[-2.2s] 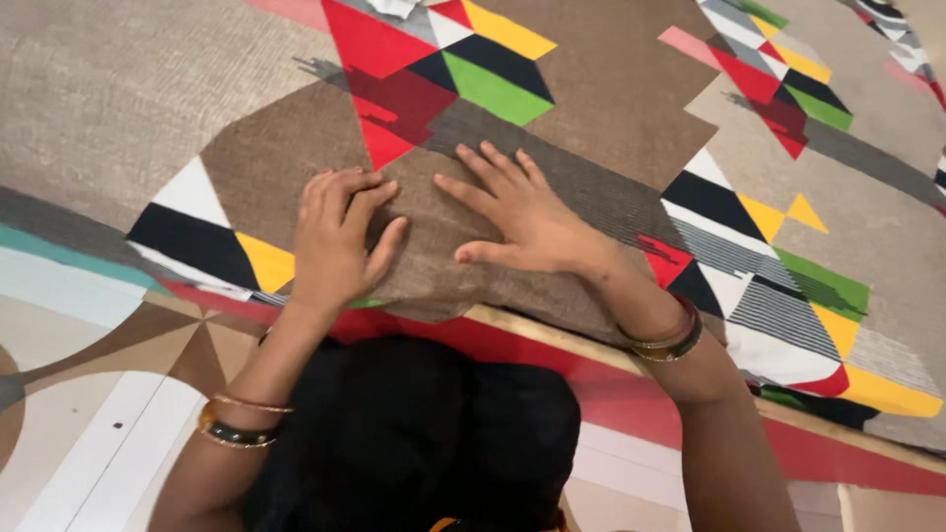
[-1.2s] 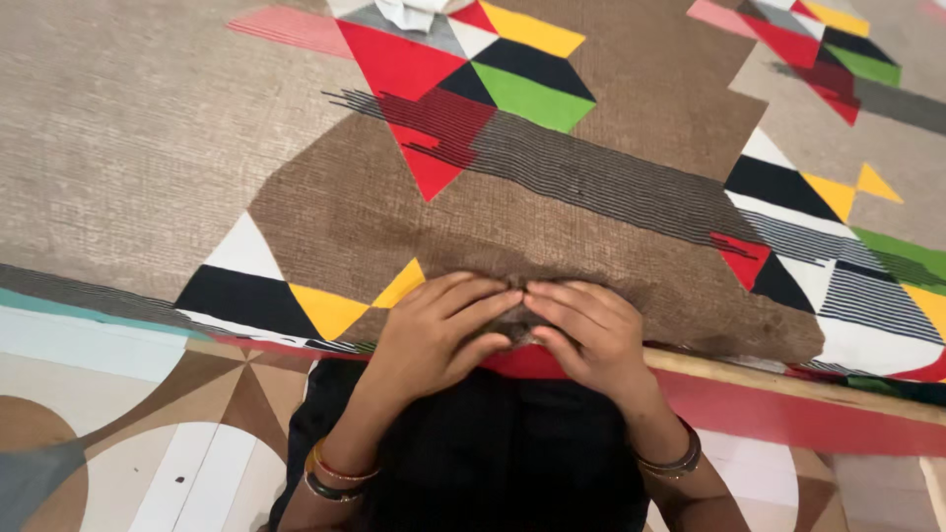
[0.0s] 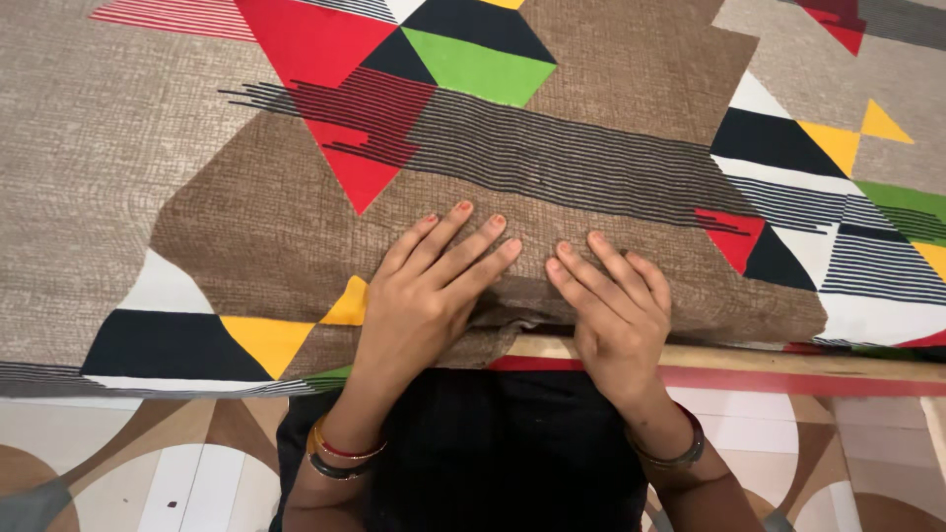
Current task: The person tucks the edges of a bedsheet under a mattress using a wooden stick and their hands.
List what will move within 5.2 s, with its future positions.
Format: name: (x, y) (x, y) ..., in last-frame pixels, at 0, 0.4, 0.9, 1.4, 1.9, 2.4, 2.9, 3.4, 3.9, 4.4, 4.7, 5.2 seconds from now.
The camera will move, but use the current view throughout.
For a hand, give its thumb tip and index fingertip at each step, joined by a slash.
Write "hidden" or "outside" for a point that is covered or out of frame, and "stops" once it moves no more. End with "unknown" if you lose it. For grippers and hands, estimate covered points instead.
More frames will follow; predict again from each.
brown geometric-patterned bedsheet: (458, 177) (472, 169) (462, 181) (459, 170) (435, 176) (451, 159) (433, 168) (444, 161) (428, 174) (442, 171) (461, 167) (464, 165)
left hand: (480, 273)/(512, 241) (513, 274)/(502, 230) (543, 296)/(547, 236) (534, 282)/(547, 238) (474, 304)/(475, 231) (503, 306)/(512, 200) (507, 316)/(505, 201) (501, 290)/(512, 229) (492, 287)/(516, 265) (532, 291)/(533, 245) (543, 280)/(573, 247) (530, 280)/(562, 251)
right hand: (585, 279)/(553, 262) (602, 283)/(620, 265) (636, 291)/(640, 277) (640, 292)/(647, 276) (690, 305)/(697, 278) (644, 291)/(699, 250) (574, 304)/(596, 235) (595, 277)/(591, 276) (594, 279)/(590, 263) (590, 279)/(624, 246) (604, 284)/(604, 266) (601, 280)/(604, 260)

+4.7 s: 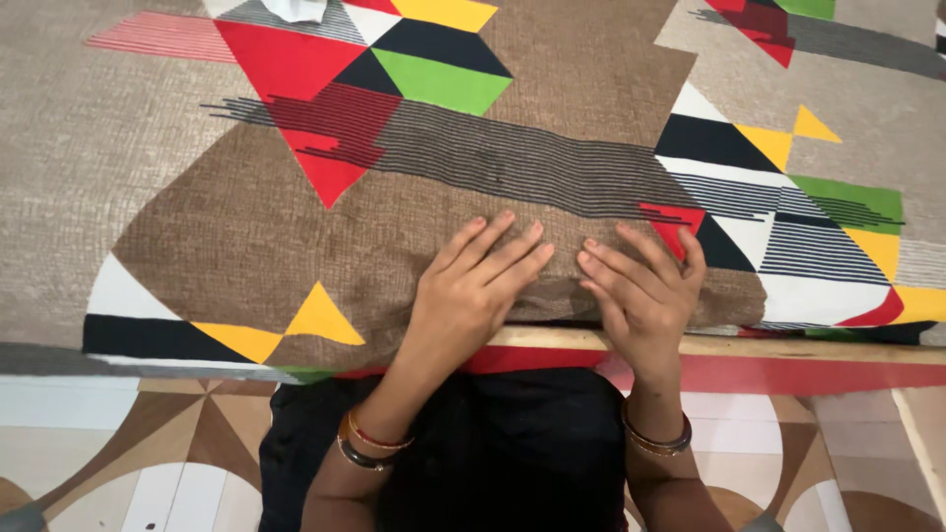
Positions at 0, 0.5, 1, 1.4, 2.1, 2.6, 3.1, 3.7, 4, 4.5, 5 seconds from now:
brown geometric-patterned bedsheet: (443, 170) (446, 168) (433, 169) (430, 166) (438, 164) (461, 163) (468, 161) (494, 158) (487, 187) (490, 175) (450, 178)
left hand: (523, 273)/(549, 240) (512, 274)/(540, 244) (573, 272)/(596, 240) (561, 271)/(589, 242) (496, 257)/(539, 231) (477, 250)/(490, 213) (445, 251)/(481, 218) (382, 237)/(417, 215) (388, 273)/(387, 240) (368, 263)/(366, 224) (447, 315)/(459, 287)
right hand: (581, 275)/(581, 258) (579, 272)/(581, 252) (643, 269)/(637, 250) (640, 269)/(639, 251) (683, 267)/(680, 247) (669, 267)/(670, 249) (665, 263)/(670, 246) (635, 259)/(638, 241) (639, 262)/(653, 234) (686, 262)/(677, 251) (598, 325)/(605, 315)

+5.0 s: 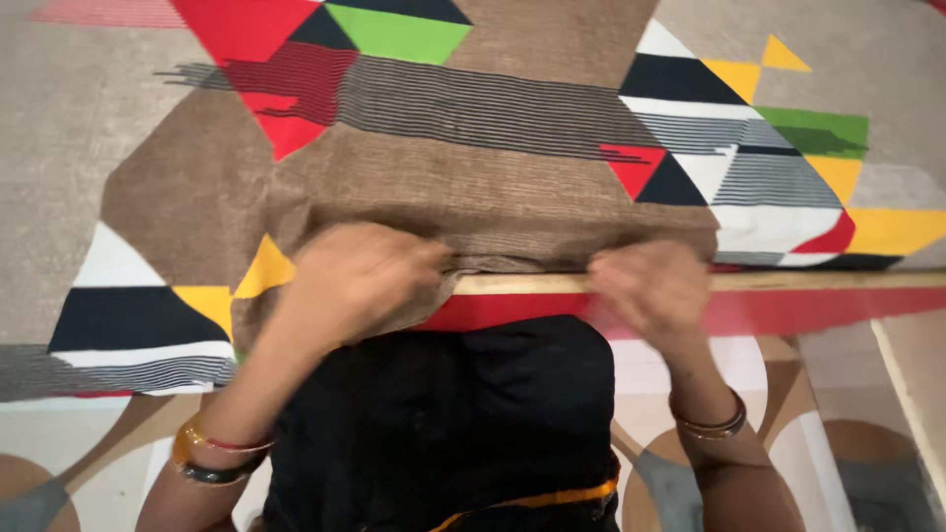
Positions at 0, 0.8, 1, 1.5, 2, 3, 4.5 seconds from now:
brown geometric-patterned bedsheet: (421, 140) (400, 141) (403, 99) (412, 109) (430, 106) (403, 118) (430, 109)
left hand: (432, 282)/(441, 252) (433, 76)/(438, 13) (417, 46)/outside (418, 94)/(421, 35) (391, 159)/(397, 113) (300, 38)/outside (457, 115)/(462, 69)
right hand: (590, 280)/(595, 269) (543, 150)/(525, 72) (504, 73)/outside (508, 82)/(490, 23) (547, 233)/(494, 151) (460, 149)/(436, 67) (513, 167)/(485, 106)

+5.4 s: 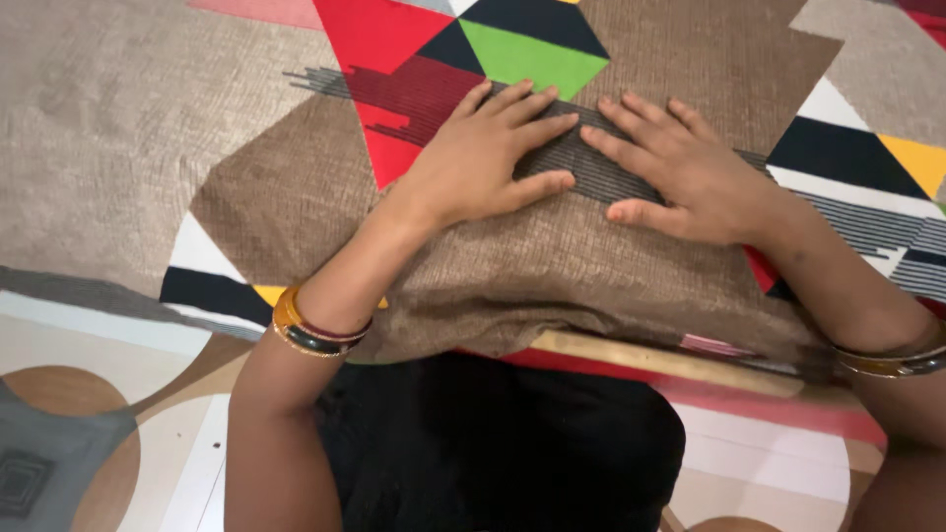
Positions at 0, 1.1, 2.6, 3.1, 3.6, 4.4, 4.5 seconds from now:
brown geometric-patterned bedsheet: (495, 163) (486, 185) (545, 190) (523, 204) (518, 202) (503, 196) (511, 189)
left hand: (565, 185)/(570, 116) (554, 297)/(576, 258) (504, 243)/(460, 255) (440, 270)/(452, 244) (529, 288)/(527, 289) (568, 277)/(603, 273) (553, 270)/(541, 270)
right hand: (612, 221)/(592, 133) (603, 371)/(595, 276) (508, 354)/(510, 247) (552, 371)/(542, 288) (605, 350)/(600, 293) (706, 314)/(661, 284) (694, 298)/(667, 292)

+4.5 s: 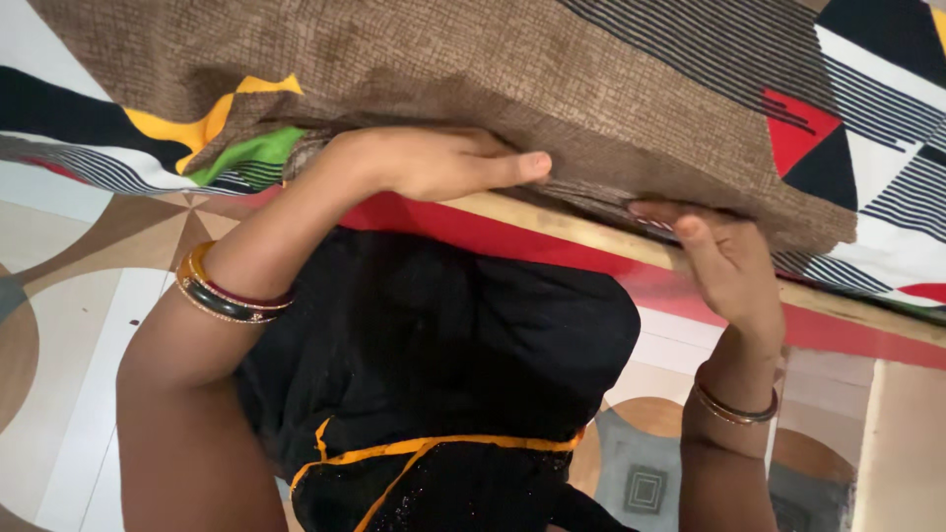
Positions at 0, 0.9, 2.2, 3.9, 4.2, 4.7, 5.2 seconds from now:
brown geometric-patterned bedsheet: (495, 71) (509, 82) (454, 9) (488, 105) (475, 92) (445, 83) (399, 116)
left hand: (542, 167)/(517, 174) (624, 40)/outside (634, 110)/(639, 13) (156, 49)/(150, 63) (157, 57)/(144, 72) unknown
right hand: (677, 211)/(643, 207) (660, 83)/outside (695, 94)/outside (150, 103)/(138, 27) (142, 71)/(131, 9) (175, 173)/(224, 119) (126, 176)/(189, 150)

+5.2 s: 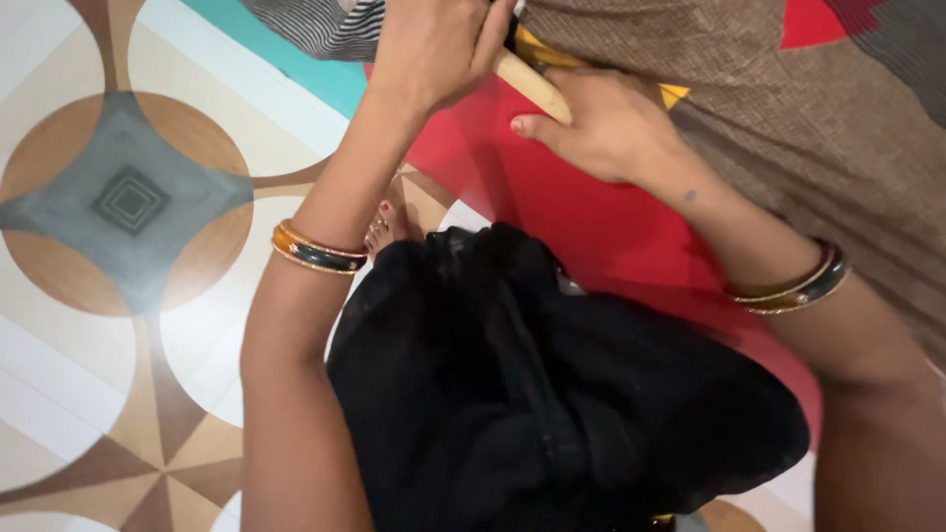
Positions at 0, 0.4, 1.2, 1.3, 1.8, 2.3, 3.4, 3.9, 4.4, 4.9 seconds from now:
brown geometric-patterned bedsheet: (813, 111) (810, 137) (725, 39) (728, 30) (720, 54) (792, 8) outside outside (783, 6) outside
left hand: (509, 6)/(499, 5) (527, 23)/(506, 37) (570, 104)/(542, 109) (574, 114)/(543, 115) (570, 132)/(544, 125) (566, 119)/(584, 101) outside (664, 9)/outside (632, 13)/outside (623, 21)/outside
right hand: (517, 125)/(556, 113) (535, 142)/(576, 136) (587, 194)/(603, 151) (592, 192)/(606, 154) (604, 189)/(614, 166) (666, 159)/(681, 132) (843, 42)/(866, 9) (873, 101)/(899, 74) (891, 126)/(926, 80) (899, 124)/(915, 87)

